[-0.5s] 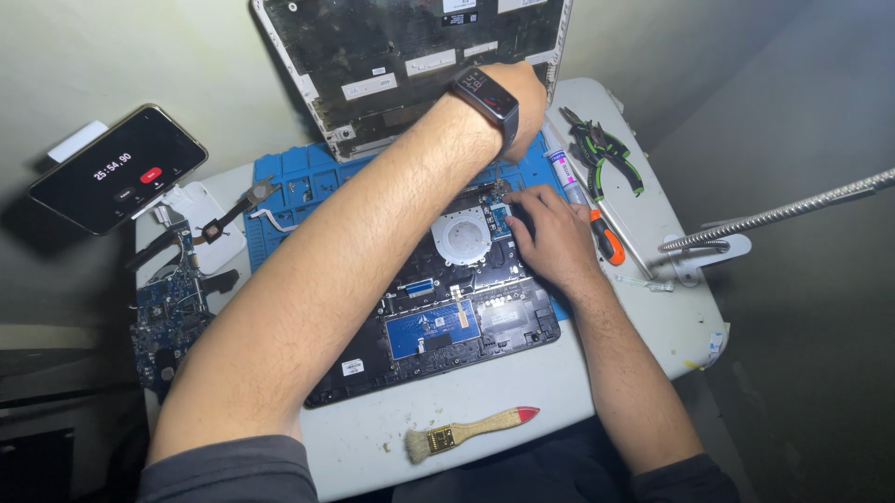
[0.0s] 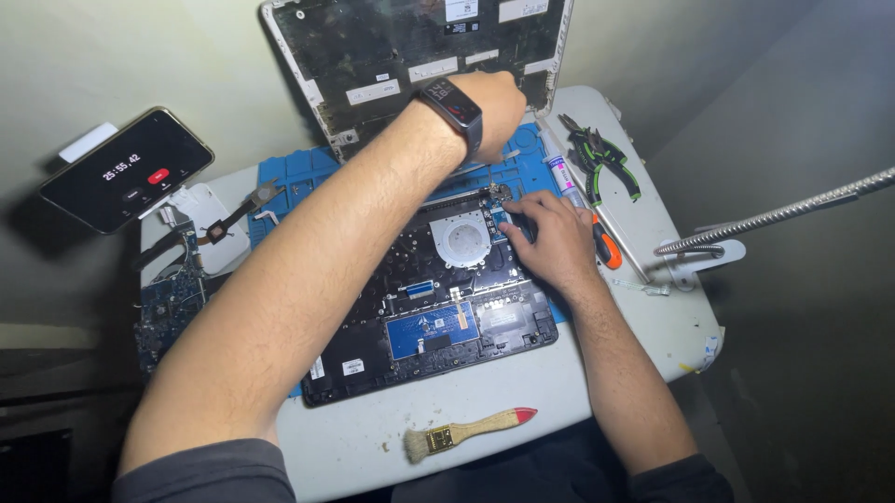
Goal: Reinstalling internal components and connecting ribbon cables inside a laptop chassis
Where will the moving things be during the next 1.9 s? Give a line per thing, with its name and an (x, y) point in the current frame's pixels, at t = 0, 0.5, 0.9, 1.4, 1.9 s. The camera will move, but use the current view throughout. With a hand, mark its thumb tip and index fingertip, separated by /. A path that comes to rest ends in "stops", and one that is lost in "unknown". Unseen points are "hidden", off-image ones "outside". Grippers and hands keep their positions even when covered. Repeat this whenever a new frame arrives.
thin black-handled screwdriver with a yellowish lump on its shaft: hidden (413, 273) (401, 405) (389, 404) (375, 414)
left hand: (502, 157)/(493, 133) (360, 284)/(372, 273) (359, 424)/(361, 411) (353, 428)/(352, 414) (342, 432)/(344, 423)
right hand: (502, 224)/(506, 207) (501, 235)/(503, 206) (506, 221)/(508, 206) (403, 328)/(401, 258) (349, 344)/(366, 256)

